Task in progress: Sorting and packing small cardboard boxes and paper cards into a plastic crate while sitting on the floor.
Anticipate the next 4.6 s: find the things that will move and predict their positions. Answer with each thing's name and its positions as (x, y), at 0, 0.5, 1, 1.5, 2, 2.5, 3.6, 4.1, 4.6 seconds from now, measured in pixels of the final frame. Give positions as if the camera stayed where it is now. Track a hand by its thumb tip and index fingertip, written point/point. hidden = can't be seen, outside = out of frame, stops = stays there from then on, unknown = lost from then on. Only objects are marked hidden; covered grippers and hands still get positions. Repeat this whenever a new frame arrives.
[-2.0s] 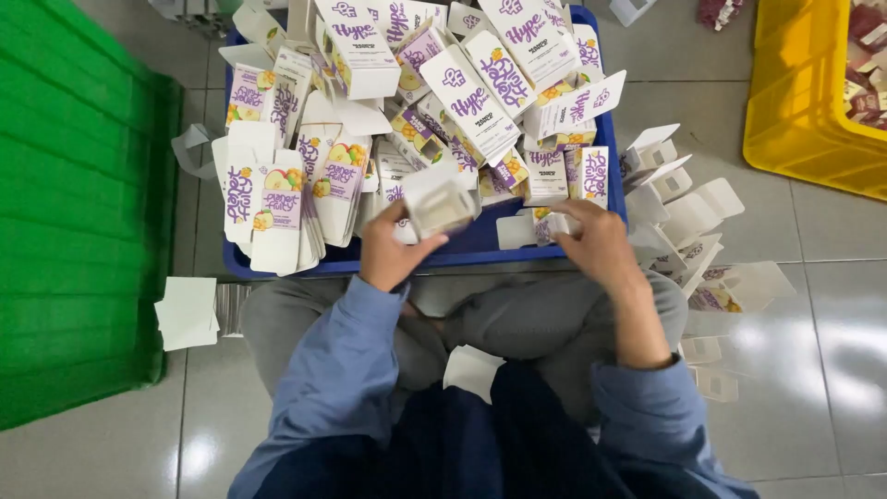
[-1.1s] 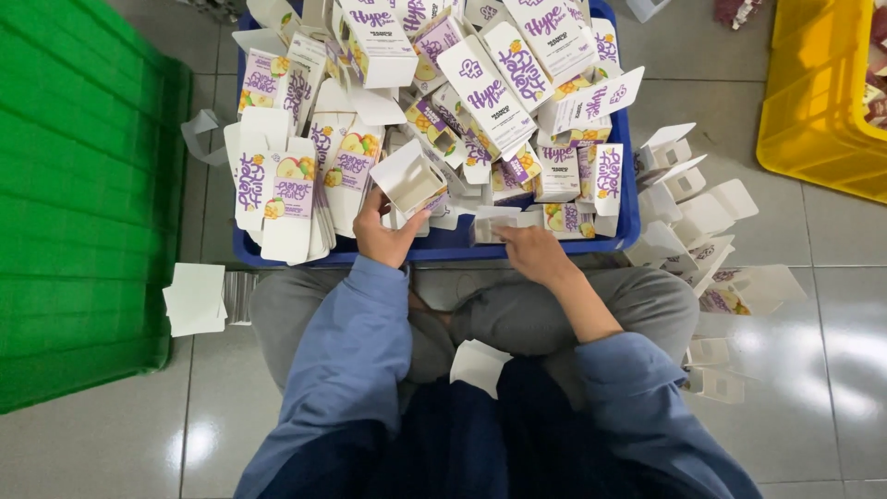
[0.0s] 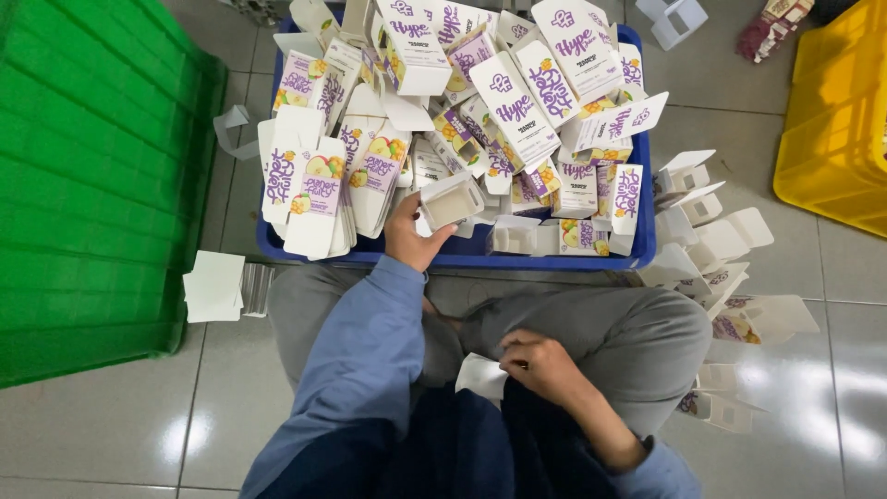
white and purple fruit-print box: (450, 202) (456, 207) (465, 215) (468, 222) (472, 227) (478, 223) (453, 206) (566, 217) (566, 221)
Planet Fruity carton: (582, 237) (582, 237) (582, 237) (582, 237) (582, 237) (582, 237) (583, 217) (650, 203) (705, 177)
white paper card: (484, 376) (653, 306) (667, 299) (487, 231) (478, 233) hidden hidden hidden hidden
left hand: (457, 226)/(427, 194) (452, 233)/(435, 197) (458, 239)/(445, 200) (469, 252)/(453, 211) (468, 233)/(464, 213) (475, 232)/(459, 206) (470, 231)/(445, 202) (582, 239)/(560, 213) (571, 240)/(550, 209)
right hand: (504, 366)/(507, 368) (690, 297)/(680, 285) (658, 329)/(686, 278) (498, 241)/(470, 233) (486, 229)/(483, 220) (475, 234)/(470, 224) (603, 212)/(603, 218) (675, 214)/(676, 219) (699, 205)/(704, 196)

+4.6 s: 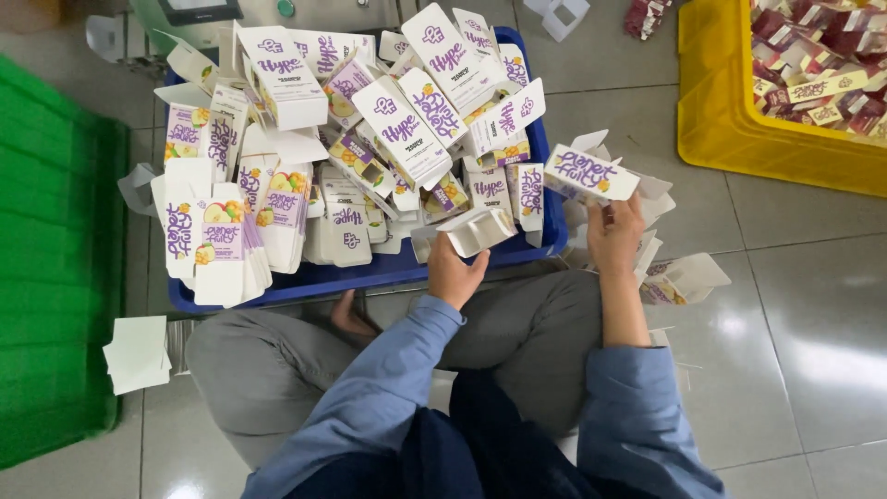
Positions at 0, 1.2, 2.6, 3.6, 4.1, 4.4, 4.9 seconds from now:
white and purple fruit-print box: (480, 231) (453, 257) (477, 253) stops
Planet Fruity carton: (589, 175) (506, 241) (360, 248) (349, 236) (378, 256) (376, 258) (366, 255)
white paper card: (421, 398) (421, 398) (476, 377) (525, 303) (409, 263) (373, 259) hidden
left hand: (484, 250)/(459, 223) (459, 276)/(444, 235) (382, 259)/(348, 233) (375, 257)/(341, 238) (393, 267)/(367, 240) (389, 265)/(365, 241) (383, 260)/(360, 242)
right hand: (592, 200)/(594, 191) (458, 282)/(442, 281) (482, 354)/(475, 344) (536, 285)/(524, 278) (436, 274)/(399, 246) (387, 270)/(370, 262) (377, 250)/(366, 250)

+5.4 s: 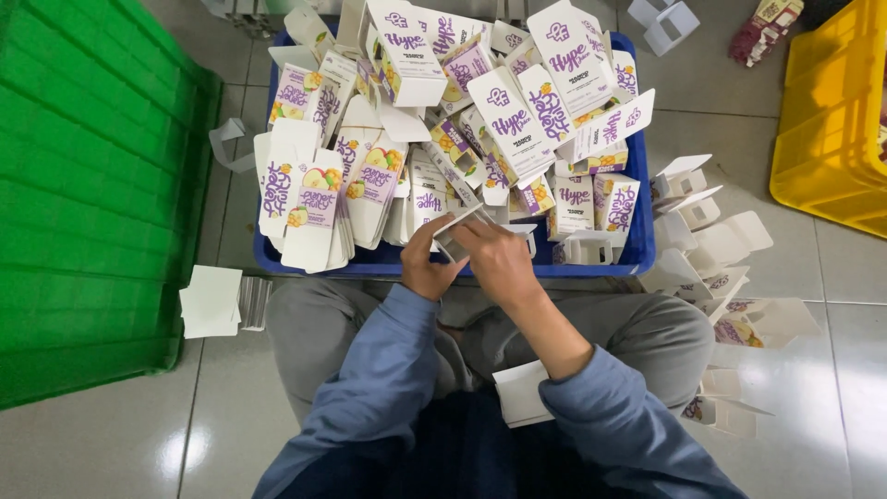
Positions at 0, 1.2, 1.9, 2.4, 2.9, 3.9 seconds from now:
open white carton with divider: (523, 240) hidden (492, 237) (510, 238) (506, 237) (523, 240)
Planet Fruity carton: (462, 231) (545, 253) (563, 229) (560, 238) (551, 246) (559, 241)
fruit-print carton with open flap: (617, 205) (617, 205) (617, 205) (617, 205) (617, 205) (639, 165)
left hand: (466, 243)/(453, 219) (516, 301)/(503, 223) (471, 241)/(463, 229) (486, 238)/(483, 225) (486, 238)/(478, 227) (525, 271)/(522, 251)
right hand: (466, 228)/(453, 237) (560, 284)/(575, 254) (570, 256)/(592, 229) (568, 261)/(580, 231) (568, 238)/(563, 228) (629, 157)/(673, 157)

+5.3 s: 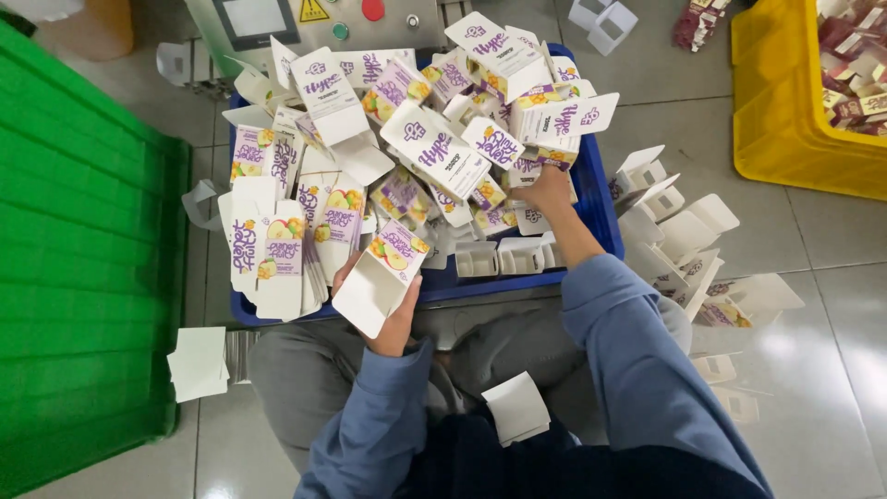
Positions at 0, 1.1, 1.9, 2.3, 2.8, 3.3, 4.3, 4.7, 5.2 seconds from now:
fruit-print carton with open flap: (381, 274) (376, 285) (369, 282) (379, 281) (376, 290) (406, 290) (363, 297) (387, 284) (456, 268)
white Hype carton: hidden (549, 148) (554, 151) (564, 158) (507, 136) stops
white paper card: (516, 408) (516, 408) (516, 408) (516, 408) (516, 408) (516, 408) (526, 427) (555, 412) (674, 325)
left hand: (427, 275)/(357, 263) (413, 277)/(345, 263) (424, 279)/(352, 262) (422, 281)/(348, 265) (416, 291)/(366, 270) (449, 306)/(387, 267) (399, 305)/(351, 289) (423, 299)/(376, 278) (485, 295)/(451, 265)
right hand: (510, 192)/(538, 172) (481, 215)/(486, 216) (554, 203)/(566, 192) (550, 168)/(583, 141) (438, 169)/(467, 116) (617, 252)/(620, 220) (532, 398)/(536, 397) (560, 388)/(561, 388) (702, 319)/(691, 319)

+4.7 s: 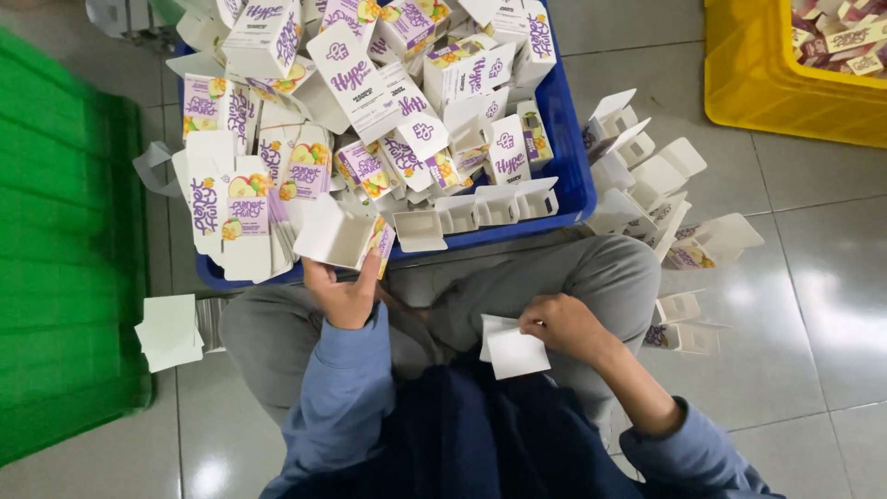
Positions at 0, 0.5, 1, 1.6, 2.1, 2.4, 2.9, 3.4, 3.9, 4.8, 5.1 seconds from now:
fruit-print carton with open flap: (344, 236) (412, 214) (442, 213) (427, 214) (412, 211) (411, 208) (413, 212) (565, 213) (571, 154) (550, 179) (550, 179)
white paper card: (517, 351) (628, 260) (662, 232) (451, 221) hidden hidden hidden hidden hidden hidden hidden
left hand: (382, 249)/(330, 228) (442, 240)/(406, 210) (445, 237)/(429, 196) (436, 236)/(418, 204) (425, 228)/(401, 200) (419, 228)/(399, 201) (425, 229)/(390, 195) (501, 299)/(473, 239) (459, 257)/(454, 238) (463, 259)/(456, 241) (464, 263)/(461, 248)
right hand: (523, 330)/(525, 330) (657, 255)/(646, 256) (662, 265)/(684, 229) (451, 225)/(432, 219) (423, 210)/(422, 231) (425, 219)/(424, 236) (444, 227)/(432, 199) (589, 208)/(570, 179) (579, 135)/(570, 132) (578, 193)/(569, 176) (500, 335)/(497, 311)

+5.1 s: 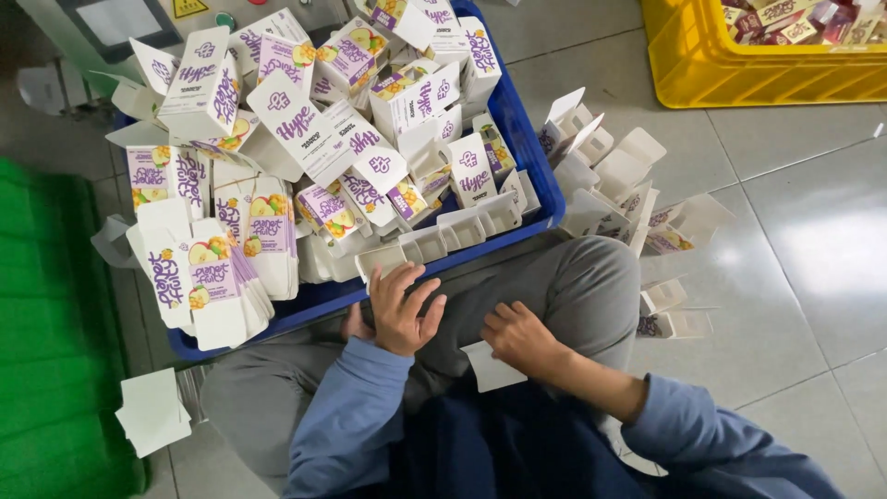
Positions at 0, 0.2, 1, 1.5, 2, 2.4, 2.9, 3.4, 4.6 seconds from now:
white carton with purple Hype logo: (470, 171) (470, 171) (470, 171) (470, 171) (470, 171) (469, 167) (477, 166) (442, 298) (418, 269)
white paper card: (492, 366) (500, 370) (618, 198) (635, 154) (590, 135) (498, 178) (560, 223) (585, 294) (464, 285)
left hand: (447, 293)/(441, 278) (446, 295)/(440, 280) (445, 292)/(442, 281) (441, 291)/(439, 282) (442, 291)/(439, 284) (442, 291)/(439, 283) (445, 282)/(402, 233) (477, 336)/(433, 272) (452, 275)/(409, 247)
right hand: (497, 355)/(490, 332) (497, 352)/(501, 341) (607, 163)/(602, 162) (641, 124)/(635, 117) (592, 102)/(584, 88) (479, 152)/(471, 137) (529, 165)/(521, 177) (582, 239)/(593, 231) (473, 302)/(471, 265)

